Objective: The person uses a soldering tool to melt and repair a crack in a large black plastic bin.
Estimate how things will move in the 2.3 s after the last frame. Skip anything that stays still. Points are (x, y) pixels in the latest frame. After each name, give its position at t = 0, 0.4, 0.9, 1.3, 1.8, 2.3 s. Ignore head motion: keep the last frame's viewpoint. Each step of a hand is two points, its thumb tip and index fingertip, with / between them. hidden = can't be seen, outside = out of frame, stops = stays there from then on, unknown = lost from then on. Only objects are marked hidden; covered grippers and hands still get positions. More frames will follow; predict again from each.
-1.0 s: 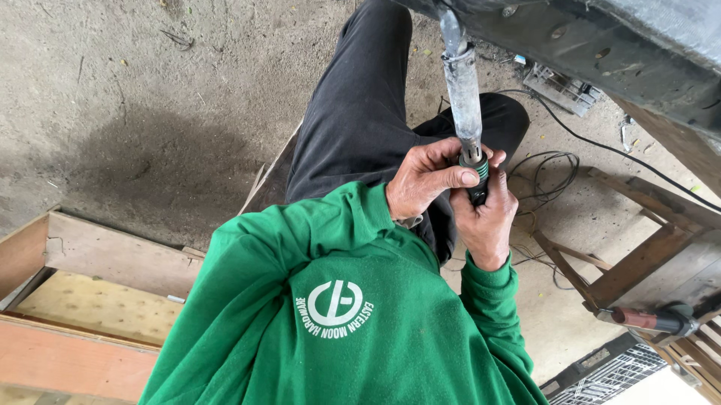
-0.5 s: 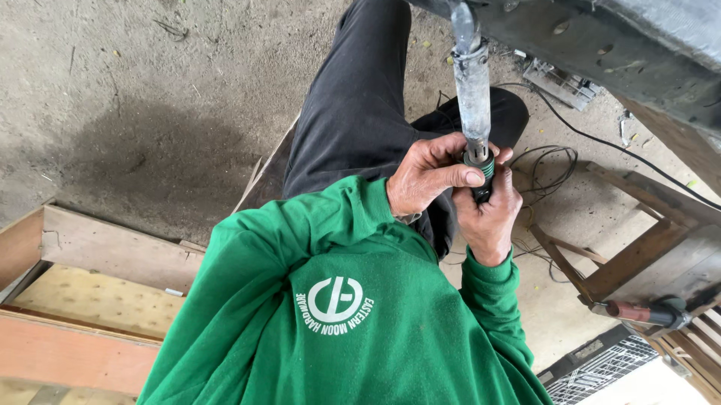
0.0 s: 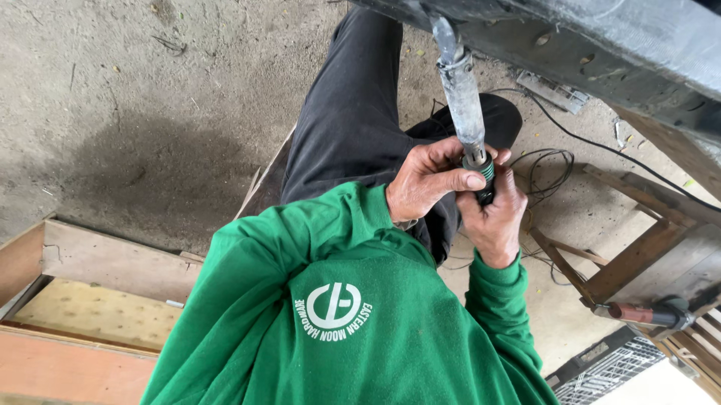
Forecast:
soldering iron with green and black handle: (466, 115) (506, 117) (508, 123) (480, 117) (472, 118) (473, 113)
left hand: (477, 178)/(491, 158) (526, 178)/(541, 154) (529, 192)/(545, 166) (495, 185)/(511, 163) (490, 187)/(505, 165) (493, 181)/(506, 160)
right hand: (466, 181)/(487, 154) (522, 178)/(533, 163) (528, 186)/(540, 167) (487, 185)/(510, 156) (484, 188)/(505, 152) (487, 184)/(502, 159)

